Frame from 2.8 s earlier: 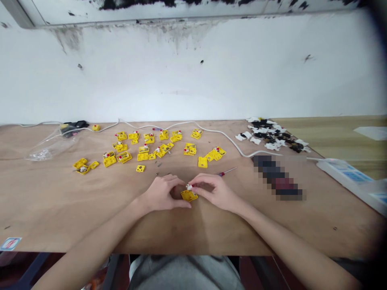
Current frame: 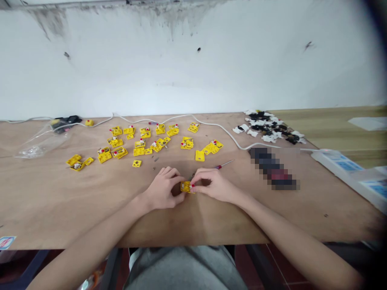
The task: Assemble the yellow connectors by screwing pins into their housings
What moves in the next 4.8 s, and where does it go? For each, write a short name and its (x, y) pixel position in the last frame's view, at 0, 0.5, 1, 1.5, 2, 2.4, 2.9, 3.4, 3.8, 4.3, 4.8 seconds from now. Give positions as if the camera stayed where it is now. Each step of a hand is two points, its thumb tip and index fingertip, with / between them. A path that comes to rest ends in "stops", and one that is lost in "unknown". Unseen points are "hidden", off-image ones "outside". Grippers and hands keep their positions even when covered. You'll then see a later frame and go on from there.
right hand: (190, 189)/(191, 187) (188, 184)/(189, 184) (188, 183)/(191, 183) (193, 186)/(187, 186) (194, 185)/(186, 186) (193, 185)/(186, 186) (194, 184)/(187, 187) (194, 181)/(189, 184) (192, 185)/(187, 188) (198, 182)/(189, 180) (204, 185)/(194, 190)

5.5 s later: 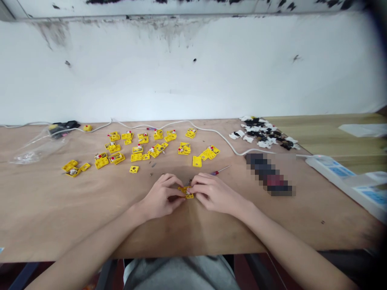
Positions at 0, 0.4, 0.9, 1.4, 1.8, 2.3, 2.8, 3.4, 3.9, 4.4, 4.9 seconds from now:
small purple and red screwdriver: (216, 172) (216, 172) (216, 172) (214, 174) (212, 175) (209, 166) (213, 160) (175, 173) (171, 174) (165, 180) (169, 176)
small metal pin: hidden hidden (154, 175) (163, 180) (166, 187) (169, 189) (168, 190) (167, 192) (169, 192) stops
left hand: (184, 199)/(188, 199) (158, 177)/(160, 175) (154, 176)/(154, 177) (162, 179)/(162, 182) (165, 187)/(165, 190) (161, 191)/(167, 192) (165, 194)/(162, 198) (165, 195)/(165, 196) (166, 195)/(165, 197) (166, 194)/(161, 198) (168, 191)/(169, 195)
right hand: (198, 191)/(189, 196) (193, 191)/(186, 184) (186, 197)/(181, 182) (209, 174)/(201, 175) (213, 178)/(209, 178) (208, 169)/(201, 164) (213, 163)/(214, 153) (174, 176)/(172, 168) (172, 179)/(169, 171) (167, 179)/(161, 179) (166, 178)/(169, 174)

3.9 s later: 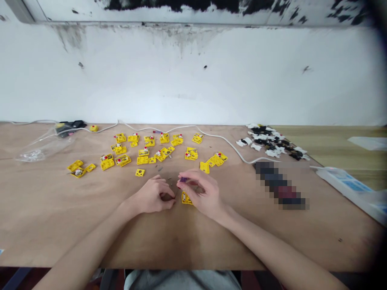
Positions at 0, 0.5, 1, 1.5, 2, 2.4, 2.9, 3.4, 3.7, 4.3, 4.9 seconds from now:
small purple and red screwdriver: (183, 180) (177, 187) (181, 183) (181, 187) (183, 184) (183, 189) (182, 186) (195, 175) (200, 172) (202, 186) (203, 197)
small metal pin: (175, 199) (176, 199) (177, 198) (176, 197) (176, 197) (175, 196) (175, 196) (175, 199) (177, 199) (184, 197) (186, 198)
left hand: (173, 202)/(171, 203) (173, 201)/(168, 205) (174, 198)/(175, 201) (169, 198)/(173, 204) (170, 196)/(173, 203) (170, 196)/(175, 202) (171, 201)/(176, 201) (174, 201)/(176, 202) (176, 201)/(177, 200) (182, 198)/(186, 199) (183, 199)/(188, 201)
right hand: (181, 185)/(180, 178) (178, 185)/(172, 185) (177, 185)/(180, 180) (181, 183)/(177, 182) (184, 185)/(175, 180) (181, 191)/(176, 186) (181, 188)/(175, 184) (195, 177)/(192, 167) (202, 174)/(199, 163) (197, 200)/(194, 188) (195, 205)/(193, 194)

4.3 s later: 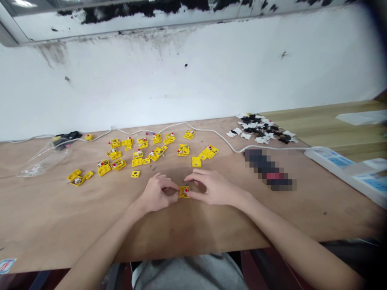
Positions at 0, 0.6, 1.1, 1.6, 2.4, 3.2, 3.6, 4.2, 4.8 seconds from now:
small purple and red screwdriver: (192, 179) (196, 189) (196, 189) (196, 189) (196, 189) (199, 163) (175, 168) (173, 171) (172, 171)
small metal pin: (178, 192) (180, 192) (180, 193) (181, 192) hidden (168, 188) stops
left hand: (176, 193)/(180, 194) (178, 194)/(183, 195) (180, 194)/(183, 195) (181, 193)/(183, 194) (182, 193)/(184, 195) (167, 187)/(168, 187) (167, 190)/(167, 190) stops
right hand: (189, 193)/(186, 182) (188, 198)/(186, 188) (188, 198)/(187, 188) (188, 197)/(186, 188) (188, 197)/(185, 188) (196, 167)/(194, 162) (172, 169)/(171, 164) (168, 175)/(167, 169) (168, 175)/(166, 169)

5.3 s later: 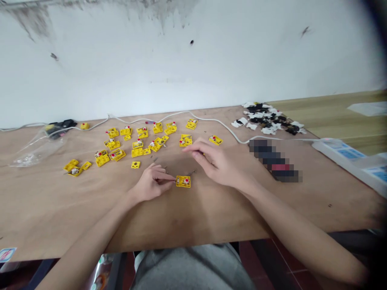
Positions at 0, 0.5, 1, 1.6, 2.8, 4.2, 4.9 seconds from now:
small metal pin: (176, 181) (180, 182) (180, 182) (182, 181) (180, 174) (169, 184) (169, 184)
left hand: (175, 182)/(177, 183) (179, 183)/(181, 186) (179, 183)/(182, 186) (183, 183)/(184, 185) (179, 177)/(180, 174) (169, 187)/(169, 187) (169, 186)/(169, 188)
right hand: (192, 156)/(182, 154) (188, 188)/(188, 179) (188, 188)/(188, 178) (188, 188)/(187, 179) (183, 177)/(183, 177) (170, 171)/(165, 165) (166, 173)/(160, 165)

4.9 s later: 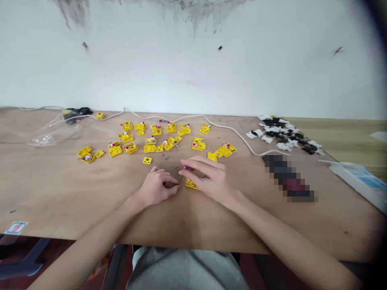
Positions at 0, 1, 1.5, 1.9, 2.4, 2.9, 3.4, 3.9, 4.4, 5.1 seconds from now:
small purple and red screwdriver: (187, 169) (185, 169) (211, 153) hidden hidden hidden hidden hidden hidden hidden
small metal pin: (179, 184) (179, 183) (184, 183) (188, 179) (190, 181) (191, 181) (191, 183) hidden hidden hidden
left hand: (179, 186)/(178, 188) (177, 186)/(178, 187) (184, 184)/(185, 185) (186, 179)/(189, 183) (189, 182)/(190, 184) (189, 183)/(192, 185) (191, 183)/(192, 185) (192, 189)/(192, 186) (189, 187)/(190, 188) (187, 187)/(190, 188)
right hand: (184, 172)/(180, 163) (185, 173)/(177, 162) (209, 158)/(201, 149) (197, 189)/(194, 178) (197, 188)/(194, 178) (197, 188)/(194, 178) (198, 187)/(194, 177) (198, 187)/(194, 179) (200, 186)/(194, 183) (199, 185)/(194, 187)

